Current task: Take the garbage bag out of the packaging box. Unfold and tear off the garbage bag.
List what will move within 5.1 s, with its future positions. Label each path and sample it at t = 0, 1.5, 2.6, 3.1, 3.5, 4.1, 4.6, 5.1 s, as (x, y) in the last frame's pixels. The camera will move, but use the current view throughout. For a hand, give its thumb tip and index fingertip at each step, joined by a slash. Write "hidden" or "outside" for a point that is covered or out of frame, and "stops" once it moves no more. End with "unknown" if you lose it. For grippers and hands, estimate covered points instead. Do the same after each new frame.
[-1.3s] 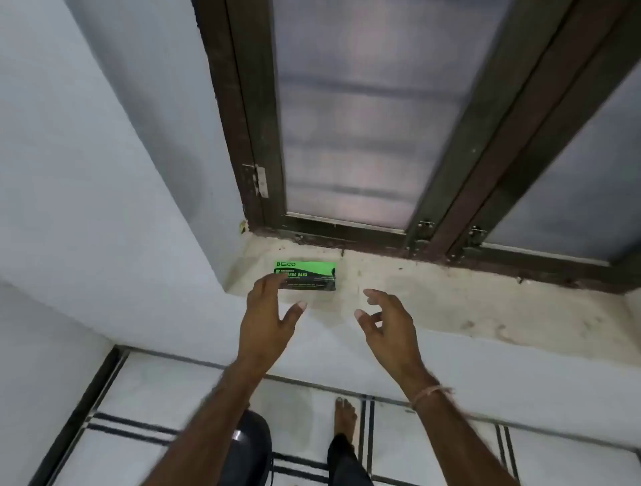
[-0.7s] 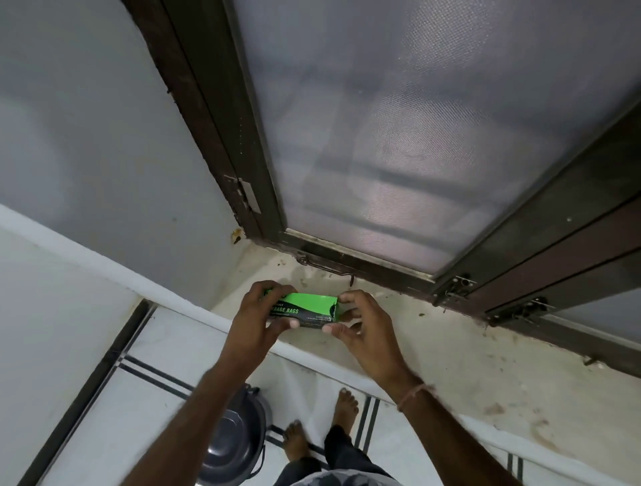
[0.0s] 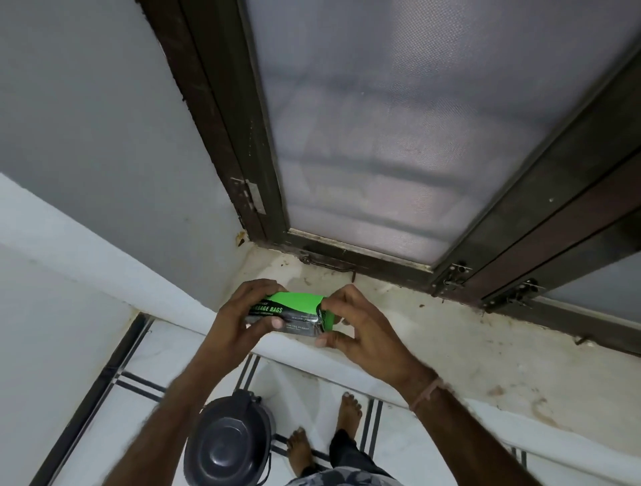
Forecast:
green and black garbage bag box: (291, 312) (275, 339) (309, 321) (320, 320) (301, 303) (318, 301) (304, 300) (304, 300)
roll of black garbage bags: hidden hidden hidden (348, 324) (359, 299) (380, 295) (365, 296) (349, 307)
left hand: (281, 317)/(284, 290) (267, 352)/(269, 313) (335, 344)/(312, 305) (351, 343)/(323, 308) (332, 324)/(306, 295) (317, 316)/(313, 284) (333, 302)/(313, 279) (346, 299)/(342, 296)
right hand: (313, 336)/(316, 304) (305, 349)/(316, 351) (339, 339)/(342, 315) (349, 341)/(352, 323) (397, 300)/(395, 300) (415, 306)/(412, 310) (400, 310)/(397, 315) (369, 326)/(368, 304)

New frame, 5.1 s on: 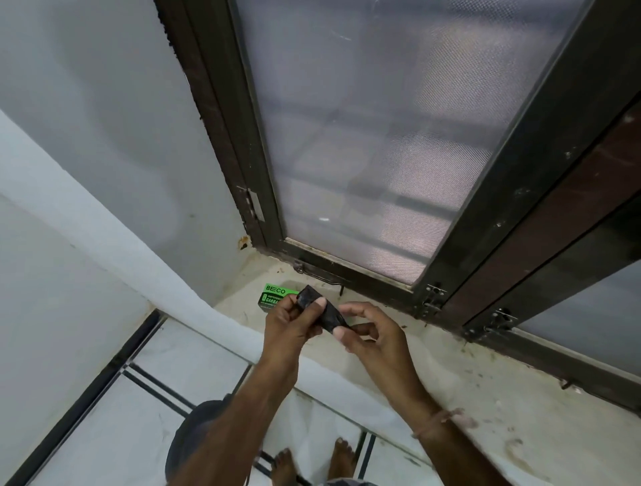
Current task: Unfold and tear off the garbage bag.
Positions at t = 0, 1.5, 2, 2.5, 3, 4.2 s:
roll of black garbage bags: (322, 311) (265, 355) (238, 380) (220, 396) (205, 397) (205, 406)
left hand: (321, 303)/(320, 301) (262, 335)/(279, 326) (221, 349)/(245, 347) (214, 371)/(239, 367) (197, 374)/(226, 366) (200, 374)/(228, 368)
right hand: (337, 329)/(340, 309) (291, 331)/(289, 341) (275, 365)/(266, 365) (251, 381)/(250, 389) (240, 378)/(236, 376) (224, 381)/(226, 387)

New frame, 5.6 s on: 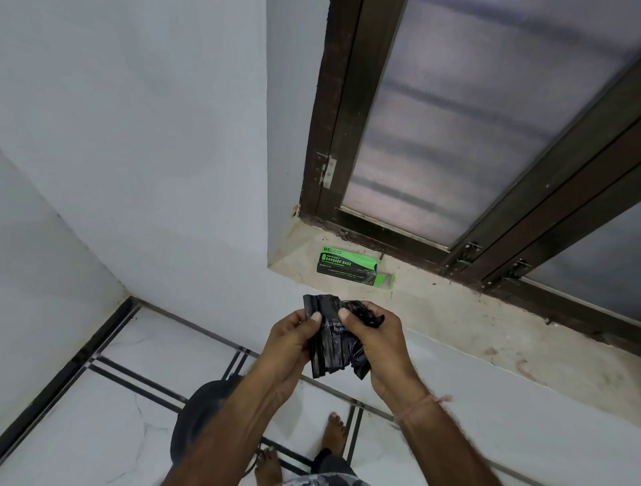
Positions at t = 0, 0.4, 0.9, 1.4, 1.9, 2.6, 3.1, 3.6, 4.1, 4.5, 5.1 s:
right hand: (341, 312)/(340, 309) (351, 311)/(343, 309) (341, 316)/(344, 313) (346, 312)/(336, 305) (339, 311)/(342, 316) (346, 307)/(338, 308) (341, 317)/(341, 314) (347, 315)/(343, 315) (338, 321)/(345, 323) (341, 318)/(340, 311) (339, 309)/(343, 318)

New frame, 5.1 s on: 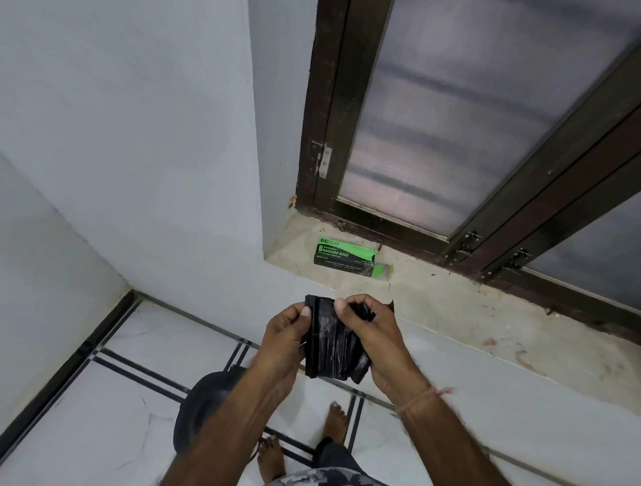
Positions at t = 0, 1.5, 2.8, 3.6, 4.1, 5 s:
roll of black garbage bags: (324, 338) (323, 330) (329, 334) (344, 291) (354, 275) (367, 267)
left hand: (311, 307)/(327, 310) (316, 305)/(328, 314) (328, 303)/(334, 318) (341, 265)/(348, 279) (352, 250)/(356, 260) (362, 244)/(364, 246)
right hand: (335, 301)/(339, 310) (337, 309)/(340, 301) (338, 304)/(337, 304) (351, 270)/(350, 265) (357, 254)/(355, 254) (379, 242)/(371, 246)

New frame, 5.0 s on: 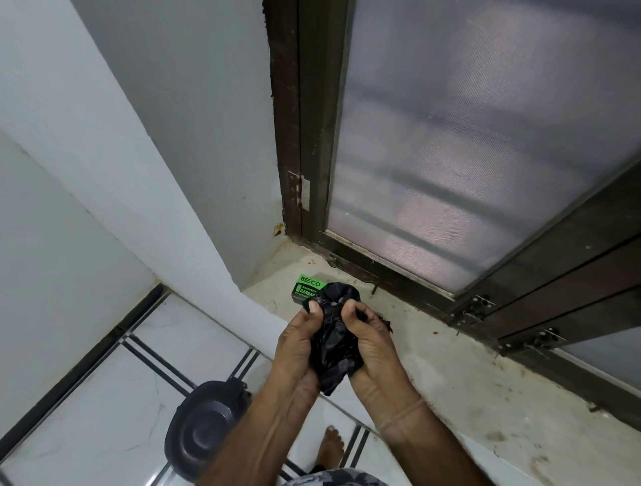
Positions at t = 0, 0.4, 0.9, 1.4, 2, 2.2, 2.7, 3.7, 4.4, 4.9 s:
roll of black garbage bags: (327, 333) (321, 332) (309, 334) (309, 346) (290, 328) (278, 333) (279, 340) (295, 309) (299, 339) (301, 355)
single black garbage bag: hidden hidden hidden hidden (332, 343) (338, 347) (337, 412) (334, 432) (360, 437) (340, 428)
left hand: (322, 303)/(333, 301) (314, 300)/(321, 305) (300, 301)/(310, 306) (296, 312)/(308, 316) (260, 307)/(276, 307) (257, 306)/(271, 311) (260, 303)/(270, 308) (271, 314)/(279, 323) (293, 317)/(281, 324) (303, 344)/(301, 330)
right hand: (342, 304)/(338, 305) (339, 306)/(338, 305) (320, 317)/(319, 307) (322, 319)/(318, 313) (353, 313)/(341, 305) (355, 318)/(344, 315) (326, 336)/(325, 349) (347, 347)/(341, 378) (348, 349)/(336, 338) (326, 338)/(323, 338)

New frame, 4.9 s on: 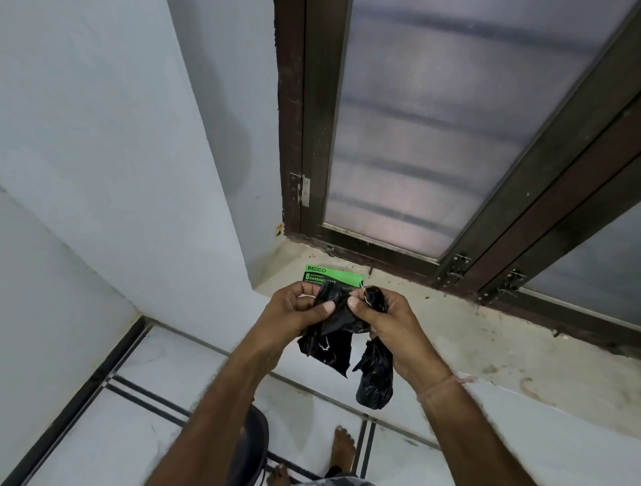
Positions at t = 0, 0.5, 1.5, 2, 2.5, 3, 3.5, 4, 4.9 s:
roll of black garbage bags: (332, 317) (331, 328) (322, 341) (327, 330) (322, 323) (326, 331) (328, 327) (333, 317) (349, 286)
single black garbage bag: (376, 366) (374, 369) (381, 365) (372, 359) (372, 374) (370, 359) (371, 357) (377, 357) (393, 333)
left hand: (332, 307)/(326, 298) (332, 313)/(322, 296) (327, 301)/(326, 287) (326, 286)/(328, 289) (328, 297)/(326, 298) (331, 299)/(330, 296) (331, 294)/(331, 291) (336, 296)/(334, 294) (347, 277)/(348, 279)
right hand: (350, 299)/(347, 299) (340, 304)/(339, 306) (349, 295)/(346, 294) (348, 299)/(350, 288) (346, 296)/(335, 294) (348, 301)/(344, 298) (348, 299)/(346, 293) (353, 300)/(350, 290) (368, 278)/(360, 281)

